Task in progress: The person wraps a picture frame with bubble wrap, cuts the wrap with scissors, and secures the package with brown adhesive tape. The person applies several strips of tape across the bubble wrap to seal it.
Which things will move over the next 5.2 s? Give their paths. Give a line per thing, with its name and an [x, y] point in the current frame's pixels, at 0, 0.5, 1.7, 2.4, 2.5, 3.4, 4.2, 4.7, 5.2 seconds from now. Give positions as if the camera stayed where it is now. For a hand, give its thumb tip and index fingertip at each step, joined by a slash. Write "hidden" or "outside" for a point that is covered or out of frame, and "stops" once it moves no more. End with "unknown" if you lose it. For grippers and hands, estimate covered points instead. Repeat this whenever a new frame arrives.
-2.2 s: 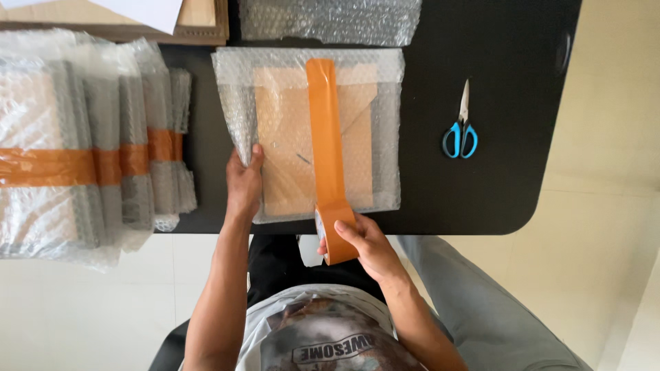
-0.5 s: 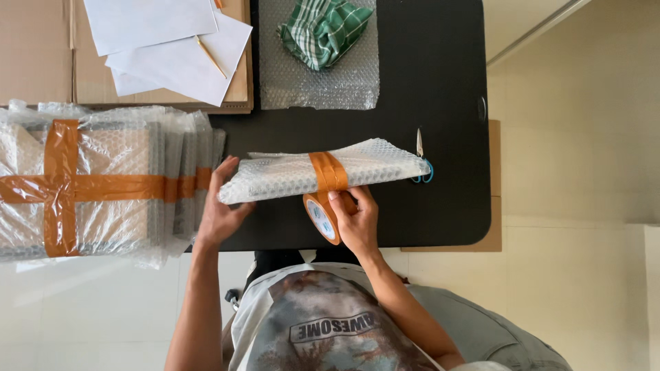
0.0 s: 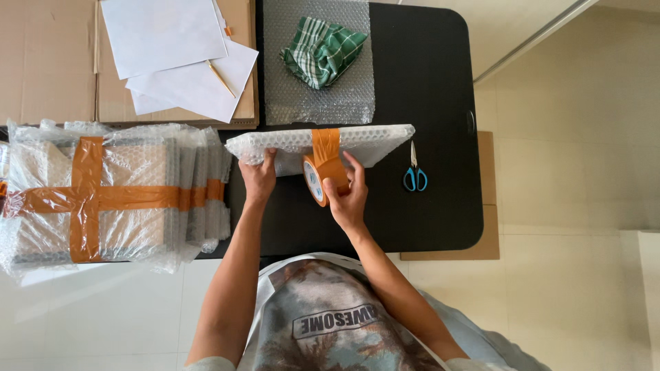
bubble-wrapped picture frame: [320, 147] [320, 139] [308, 114] [314, 154] [313, 161] [320, 205] [326, 206] [301, 181] [301, 181]
roll of brown adhesive tape: [325, 179] [325, 184] [329, 221] [334, 213] [333, 222] [331, 253] [328, 244] [309, 204] [312, 197]
left hand: [275, 148]/[273, 150] [272, 131]/[267, 136] [263, 122]/[258, 140] [278, 145]/[275, 161] [278, 150]/[276, 167] [269, 221]/[260, 198] [287, 203]/[278, 201] [265, 172]/[215, 178] [293, 202]/[292, 180]
right hand: [326, 180]/[346, 155] [322, 174]/[335, 163] [326, 200]/[334, 195] [344, 196]/[344, 187] [344, 205]/[344, 195] [342, 237]/[338, 238] [334, 241]/[348, 212] [305, 215]/[333, 178] [308, 202]/[330, 167]

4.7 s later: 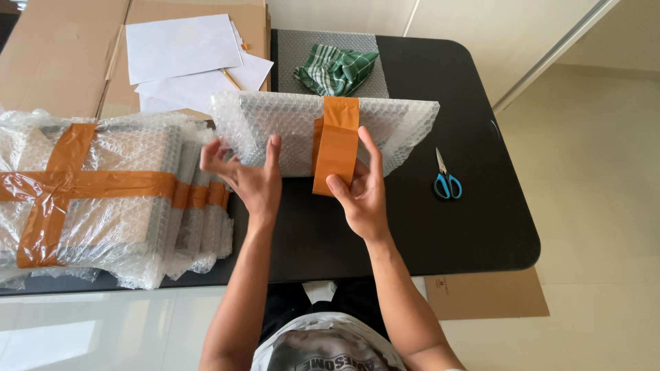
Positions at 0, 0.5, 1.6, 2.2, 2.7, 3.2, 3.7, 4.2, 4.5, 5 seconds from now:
bubble-wrapped picture frame: [325, 132] [331, 126] [322, 124] [320, 123] [320, 124] [320, 126] [321, 127] [323, 112] [332, 121] [346, 184]
roll of brown adhesive tape: [335, 165] [342, 150] [337, 153] [334, 154] [335, 156] [337, 157] [337, 162] [292, 170] [289, 184] [291, 161]
blue-handled scissors: [444, 177] [444, 177] [450, 176] [462, 149] [396, 143] [378, 129] [374, 134] [385, 117] [395, 118] [412, 167]
left hand: [279, 136]/[217, 140] [316, 152]/[315, 129] [335, 158]/[321, 144] [336, 159]/[320, 141] [337, 162]/[321, 142] [339, 163]/[323, 143] [335, 168]/[324, 150] [271, 155]/[283, 157] [265, 169]/[278, 170] [286, 187]/[284, 171]
right hand: [330, 178]/[365, 129] [335, 156]/[361, 113] [446, 188]/[456, 187] [446, 181]/[452, 153] [407, 174]/[412, 145] [397, 151]/[396, 129] [394, 148]/[391, 131] [366, 125]/[385, 116] [369, 131]/[395, 118] [388, 179]/[407, 169]

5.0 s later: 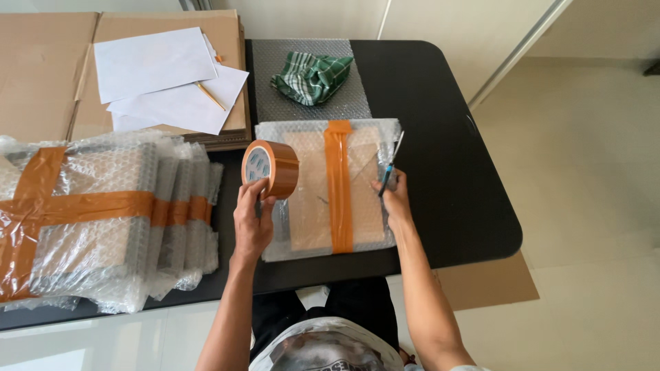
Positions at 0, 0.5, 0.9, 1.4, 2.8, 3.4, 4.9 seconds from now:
bubble-wrapped picture frame: [328, 189] [328, 205] [328, 205] [328, 205] [316, 223] [316, 195] [329, 225]
roll of brown adhesive tape: [270, 170] [285, 177] [318, 170] [404, 145] [411, 140] stops
blue-handled scissors: [390, 167] [417, 170] [406, 181] stops
left hand: [268, 196]/[265, 180] [289, 201]/[287, 188] [313, 192]/[312, 179] [335, 169]/[328, 138] [312, 193]/[288, 165] [276, 172]/[255, 162] [326, 169]/[312, 168]
right hand: [371, 180]/[389, 169] [412, 181]/[423, 183] [399, 184]/[406, 174] [397, 162]/[405, 155] [360, 208]/[380, 193] [339, 146]/[347, 145] [336, 232]/[342, 219]

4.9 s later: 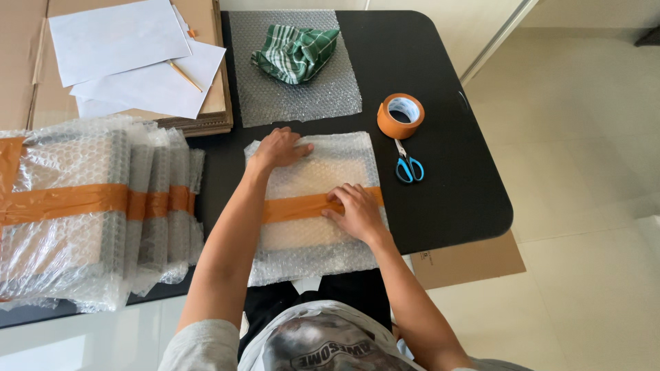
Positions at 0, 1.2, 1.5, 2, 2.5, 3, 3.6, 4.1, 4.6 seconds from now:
bubble-wrapped picture frame: [316, 206] [311, 211] [311, 210] [304, 211] [307, 209] [300, 198] [297, 169] [295, 174] [300, 175]
roll of brown adhesive tape: [400, 115] [400, 115] [396, 115] [311, 147] [305, 167] [311, 160] [317, 165] [316, 174] [326, 181]
left hand: [311, 148]/[297, 147] [295, 167]/[296, 160] [296, 165]/[293, 165] [294, 168]/[291, 161] [290, 153]/[284, 152] [289, 141]/[284, 132] [289, 138]/[286, 119] [293, 144]/[295, 143] [291, 145]/[291, 116]
right hand: [323, 213]/[329, 200] [344, 127]/[352, 111] [386, 130]/[395, 122] [320, 139]/[319, 143] [312, 161]/[311, 162] [322, 169]/[321, 162] [325, 173]/[322, 160] [323, 189]/[322, 179] [333, 194]/[330, 181]

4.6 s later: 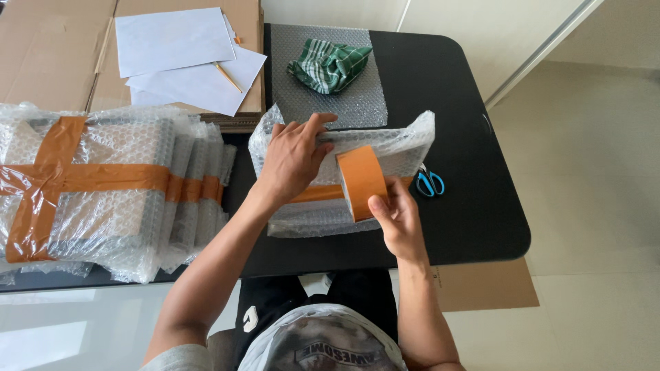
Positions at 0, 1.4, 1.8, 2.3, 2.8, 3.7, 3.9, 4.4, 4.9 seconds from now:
bubble-wrapped picture frame: [338, 175] [339, 176] [337, 174] [330, 172] [330, 214] [354, 114] [364, 177] [355, 183] [359, 141]
roll of brown adhesive tape: [362, 183] [346, 202] [342, 191] [337, 164] [330, 180] [362, 214] [352, 220] [347, 230] [349, 193]
left hand: [329, 148]/[333, 120] [339, 140]/[336, 139] [337, 132]/[334, 131] [325, 119]/[323, 111] [289, 213]/[276, 218] [277, 111]/[279, 126] [297, 152]/[296, 163] [286, 173]/[296, 196] [287, 177]/[277, 149]
right hand: [366, 197]/[364, 185] [353, 185]/[349, 197] [324, 205]/[331, 202] [322, 183]/[325, 168] [320, 193]/[324, 183] [349, 197]/[370, 189] [356, 206]/[363, 201] [353, 204]/[352, 190] [360, 160]/[360, 155]

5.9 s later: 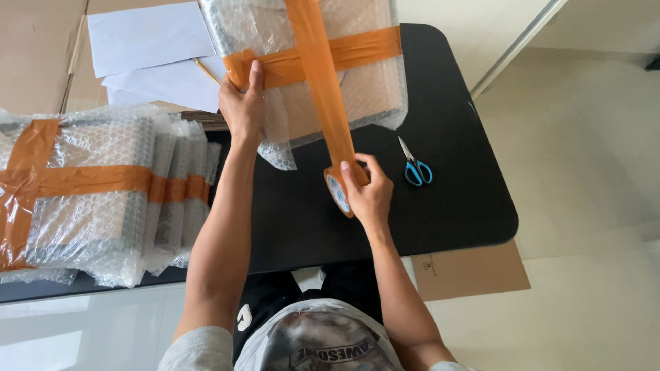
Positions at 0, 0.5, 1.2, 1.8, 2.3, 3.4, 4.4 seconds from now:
bubble-wrapped picture frame: [309, 62] [348, 146] [335, 119] [335, 111] [337, 114] stops
roll of brown adhesive tape: [345, 189] [338, 195] [329, 149] stops
blue-handled scissors: [414, 164] [414, 164] [414, 164] [414, 164] [415, 161] [397, 120] hidden
left hand: [255, 63]/[254, 82] [280, 116]/[284, 130] [317, 112]/[317, 109] [341, 146]/[319, 140] [342, 152]/[320, 150] stops
right hand: [344, 165]/[351, 162] [350, 175]/[353, 181] [341, 123]/[357, 113] [352, 165]/[367, 141] [418, 174]/[425, 172] [389, 140]/[391, 126] [392, 148]/[400, 145]

